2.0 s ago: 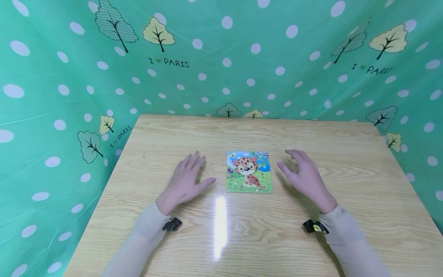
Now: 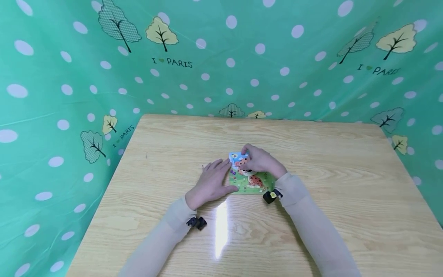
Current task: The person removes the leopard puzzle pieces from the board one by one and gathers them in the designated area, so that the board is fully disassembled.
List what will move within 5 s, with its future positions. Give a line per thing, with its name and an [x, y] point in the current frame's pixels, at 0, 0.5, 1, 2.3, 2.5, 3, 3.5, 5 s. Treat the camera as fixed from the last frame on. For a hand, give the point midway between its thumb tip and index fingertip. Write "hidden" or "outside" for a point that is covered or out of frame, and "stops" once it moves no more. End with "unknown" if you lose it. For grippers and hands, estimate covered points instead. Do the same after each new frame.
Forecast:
jigsaw corner piece with sun, sky and leopard ear: [238, 159] [237, 159] [239, 160] [260, 157] [265, 157] [273, 156] [288, 152] [302, 151]
right hand: [239, 162] [238, 163] [239, 158] [264, 151] [269, 151] [277, 150] [292, 145] [308, 144]

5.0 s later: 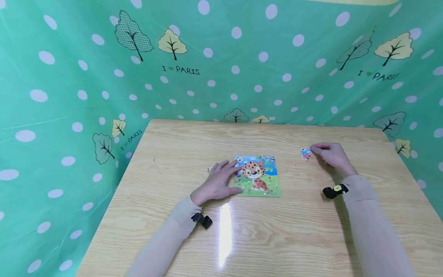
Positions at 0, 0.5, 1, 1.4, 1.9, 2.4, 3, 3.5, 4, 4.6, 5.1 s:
right hand: [311, 147] [304, 146] [286, 151] [273, 154] [257, 160] [244, 166] [245, 167] [245, 166] [246, 165] [250, 166] [252, 165]

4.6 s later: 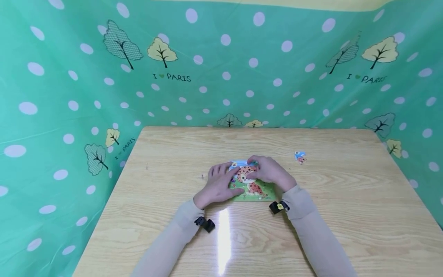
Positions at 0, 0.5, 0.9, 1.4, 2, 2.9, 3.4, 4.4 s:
jigsaw edge piece with spotted leopard forehead: [248, 168] [248, 168] [249, 168] [248, 168] [250, 169] [255, 167] [267, 163] [293, 158]
right hand: [244, 171] [246, 170] [246, 170] [246, 168] [249, 165] [259, 161] [271, 158] [298, 153]

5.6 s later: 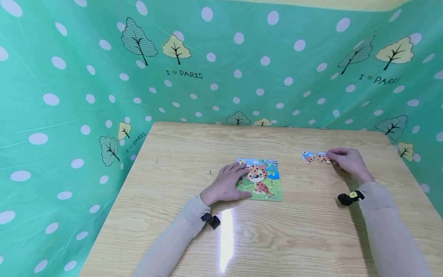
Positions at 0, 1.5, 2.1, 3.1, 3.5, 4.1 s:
right hand: [328, 152] [309, 152] [293, 158] [265, 165] [262, 166] [262, 164]

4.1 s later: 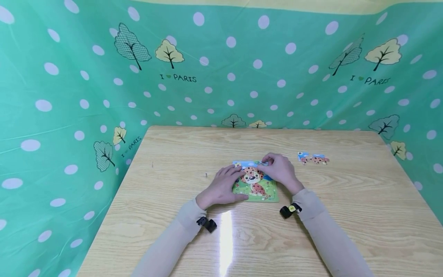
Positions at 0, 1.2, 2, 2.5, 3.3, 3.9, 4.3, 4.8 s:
jigsaw corner piece with blue sky and green leaves: [264, 165] [265, 167] [269, 165] [276, 164] [299, 159] [315, 157] [323, 158] [333, 159]
right hand: [258, 165] [264, 166] [271, 160] [278, 157] [303, 151] [318, 150] [327, 151] [338, 151]

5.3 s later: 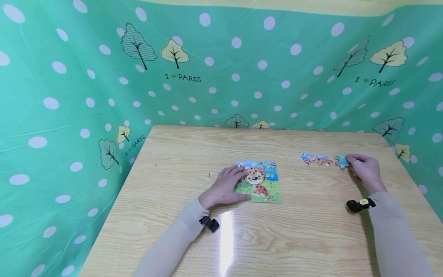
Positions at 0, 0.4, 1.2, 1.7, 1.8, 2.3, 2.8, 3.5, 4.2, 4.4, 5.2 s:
jigsaw edge piece with grass and leopard cheek: [244, 182] [244, 182] [244, 182] [244, 182] [244, 182] [244, 182] [244, 182] [244, 180] [245, 179] [246, 178] [257, 179]
right hand: [350, 155] [348, 156] [346, 154] [303, 155] [292, 158] [257, 174] [248, 176] [248, 180] [248, 176] [249, 177] [261, 173]

